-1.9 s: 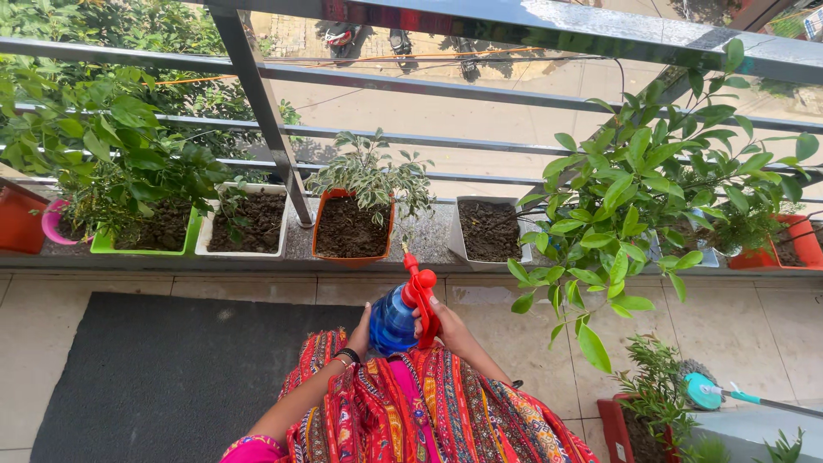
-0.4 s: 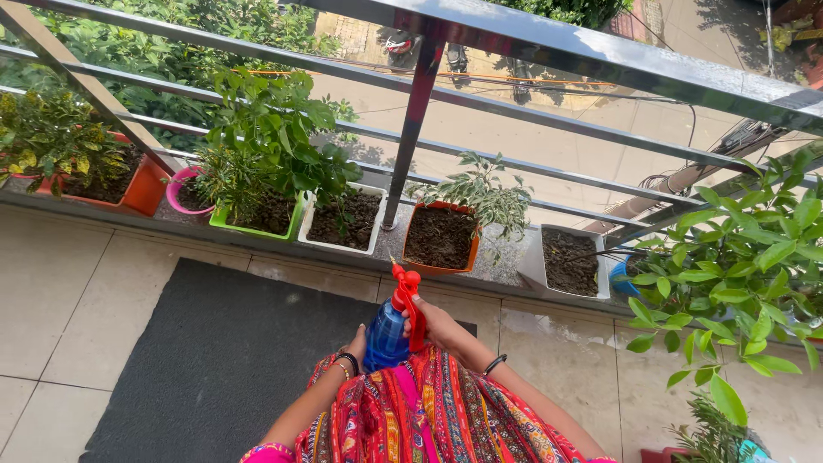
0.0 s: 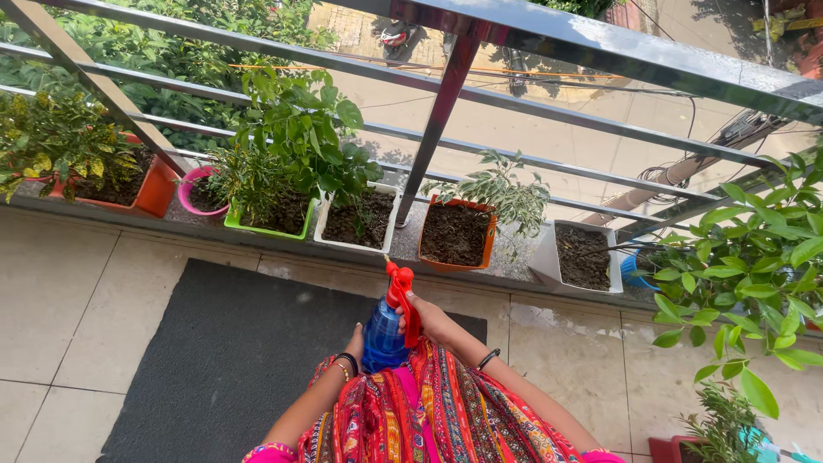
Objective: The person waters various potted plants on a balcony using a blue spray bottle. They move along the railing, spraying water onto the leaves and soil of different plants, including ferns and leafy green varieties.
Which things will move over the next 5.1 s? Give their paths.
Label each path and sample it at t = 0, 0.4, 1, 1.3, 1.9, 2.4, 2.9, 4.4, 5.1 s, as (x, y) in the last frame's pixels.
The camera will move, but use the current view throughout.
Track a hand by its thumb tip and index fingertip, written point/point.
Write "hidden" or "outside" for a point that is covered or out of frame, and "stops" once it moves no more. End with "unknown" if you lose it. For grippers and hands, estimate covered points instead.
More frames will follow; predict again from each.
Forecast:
blue spray bottle with red pump top: (387, 327) (379, 327) (378, 330) (381, 332) (395, 332) (392, 315) (390, 310) (379, 317) (389, 327)
left hand: (361, 318)/(390, 332) (354, 317)/(379, 328) (353, 319)/(380, 335) (358, 320)/(387, 337) (370, 315)/(395, 333) (364, 296)/(392, 308) (349, 278)/(387, 283) (342, 286)/(387, 285) (350, 287)/(390, 293)
right hand: (413, 290)/(399, 313) (408, 296)/(393, 316) (407, 298)/(393, 318) (413, 299)/(397, 319) (431, 302)/(414, 322) (426, 311)/(411, 328) (443, 286)/(447, 238) (404, 308)/(399, 270) (469, 335)/(493, 305)

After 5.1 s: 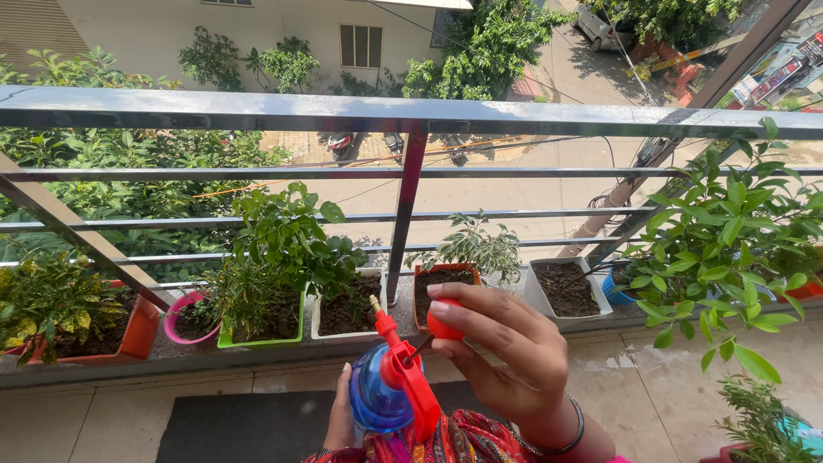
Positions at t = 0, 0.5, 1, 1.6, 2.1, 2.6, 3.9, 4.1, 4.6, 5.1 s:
blue spray bottle with red pump top: (387, 382) (387, 378) (383, 390) (395, 386) (400, 371) (394, 367) (420, 333) (424, 337) (436, 343) (435, 352)
left hand: (346, 365)/(386, 364) (345, 365)/(387, 362) (344, 371)/(382, 367) (356, 370)/(394, 363) (352, 361)/(379, 357) (359, 361)/(400, 363) (389, 346)/(417, 340) (395, 349)/(423, 342) (405, 354)/(430, 350) (403, 364)/(428, 358)
right hand: (438, 341)/(446, 309) (417, 348)/(414, 316) (397, 372)/(386, 350) (420, 356)/(407, 335) (448, 365)/(437, 379) (422, 346)/(416, 363) (439, 294)/(440, 320) (441, 299)/(443, 324) (457, 299)/(456, 325) (458, 310)/(458, 334)

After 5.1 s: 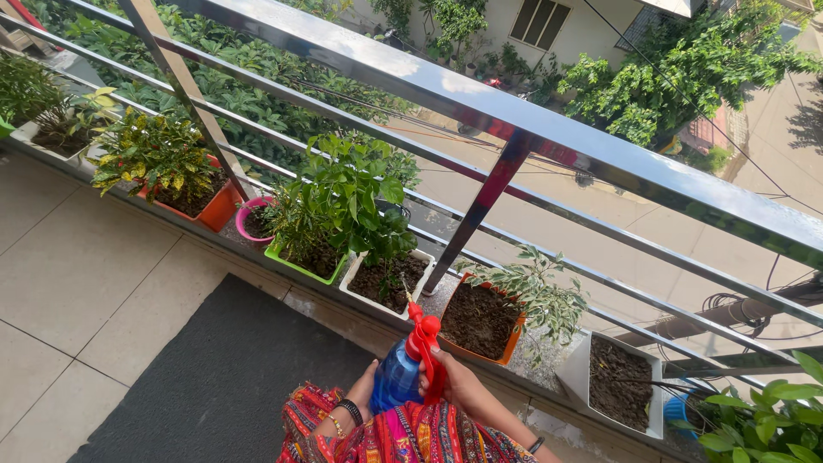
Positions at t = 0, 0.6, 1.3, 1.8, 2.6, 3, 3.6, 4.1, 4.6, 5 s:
blue spray bottle with red pump top: (403, 370) (400, 369) (384, 369) (358, 369) (331, 374) (334, 377) (319, 377) (316, 381) (339, 383) (341, 381)
left hand: (376, 360)/(404, 368) (374, 357)/(399, 366) (360, 360)/(389, 369) (336, 364)/(369, 372) (315, 360)/(339, 378) (322, 359)/(347, 384) (305, 363)/(328, 386) (300, 368)/(323, 386) (324, 364)/(344, 386) (323, 357)/(338, 373)
right hand: (437, 347)/(424, 371) (434, 348)/(420, 368) (413, 350)/(401, 369) (376, 336)/(368, 360) (358, 349)/(343, 367) (362, 355)/(345, 372) (340, 353)/(327, 373) (338, 352)/(324, 374) (368, 360)/(350, 379) (372, 358)/(352, 379)

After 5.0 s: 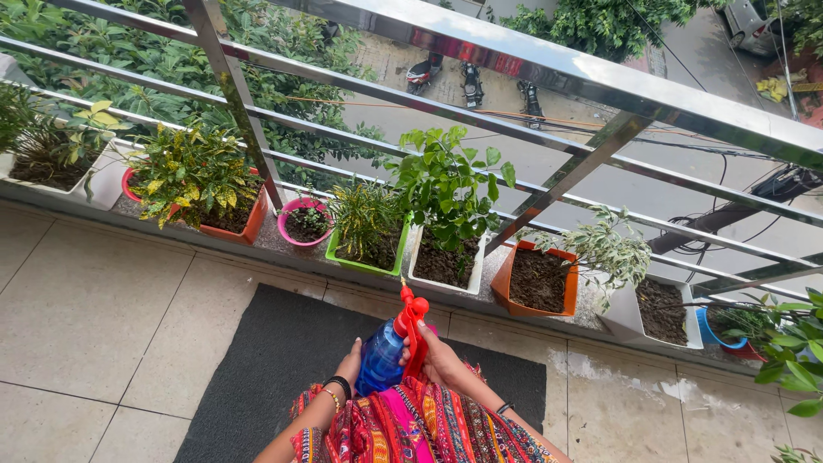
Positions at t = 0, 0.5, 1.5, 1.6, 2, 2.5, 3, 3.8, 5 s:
blue spray bottle with red pump top: (387, 352) (329, 342) (320, 342) (319, 342) (320, 340) (311, 339) (290, 337) (282, 335) (270, 330)
left hand: (357, 336)/(372, 349) (302, 338)/(329, 349) (292, 340)/(313, 354) (290, 341)/(311, 357) (292, 334)/(301, 354) (288, 332)/(301, 350) (269, 327)/(279, 347) (265, 324)/(274, 341) (258, 319)/(288, 328)
right hand: (423, 322)/(407, 345) (354, 302)/(345, 326) (341, 298)/(332, 321) (340, 301)/(331, 322) (345, 297)/(334, 319) (341, 299)/(326, 320) (325, 301)/(305, 321) (318, 305)/(297, 323) (291, 303)/(281, 325)

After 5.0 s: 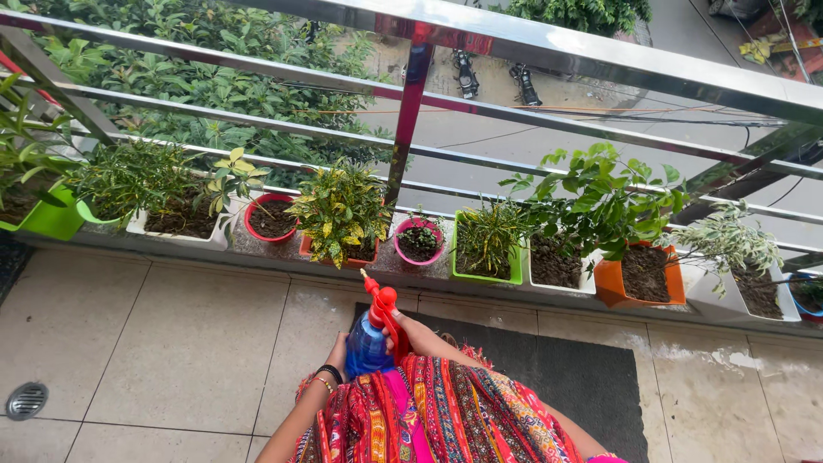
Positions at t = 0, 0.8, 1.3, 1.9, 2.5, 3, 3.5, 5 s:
blue spray bottle with red pump top: (372, 337) (387, 342) (390, 343) (383, 349) (377, 354) (382, 352) (374, 350) (302, 324)
left hand: (353, 327)/(382, 333) (357, 325)/(381, 336) (358, 327)/(384, 338) (354, 334)/(382, 341) (354, 343)/(383, 351) (353, 336)/(375, 352) (342, 332)/(359, 353) (267, 323)/(297, 331)
right hand: (397, 310)/(388, 332) (422, 316)/(407, 336) (425, 316)/(409, 335) (416, 321)/(403, 342) (405, 327)/(398, 348) (417, 322)/(403, 342) (410, 324)/(395, 344) (320, 283)/(314, 309)

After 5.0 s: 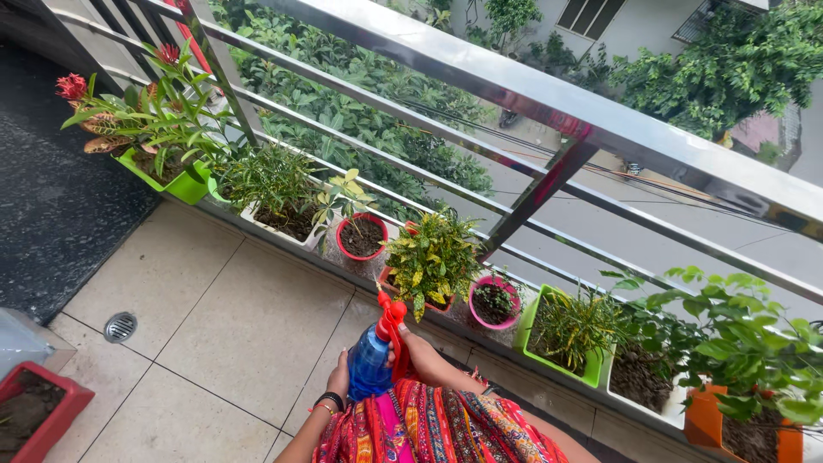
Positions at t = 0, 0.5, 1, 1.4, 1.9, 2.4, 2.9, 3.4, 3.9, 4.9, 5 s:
blue spray bottle with red pump top: (374, 356) (367, 314) (371, 297) (365, 308) (354, 323) (359, 323) (362, 332) (344, 308) (355, 294) (371, 291) (368, 290)
left hand: (343, 342)/(365, 357) (342, 302)/(363, 316) (350, 281)/(374, 297) (345, 282)/(352, 311) (339, 302)/(348, 329) (343, 304)/(364, 328) (343, 313)/(330, 327) (326, 293)/(355, 308) (335, 292)/(371, 298) (353, 281)/(380, 291) (352, 282)/(381, 293)
right hand: (405, 325)/(392, 348) (395, 283)/(384, 304) (403, 272)/(388, 289) (404, 295)/(385, 310) (392, 311)/(371, 324) (398, 303)/(378, 318) (398, 305)/(378, 322) (374, 279)/(356, 301) (364, 252)/(355, 274) (398, 256)/(381, 274) (397, 256)/(380, 274)

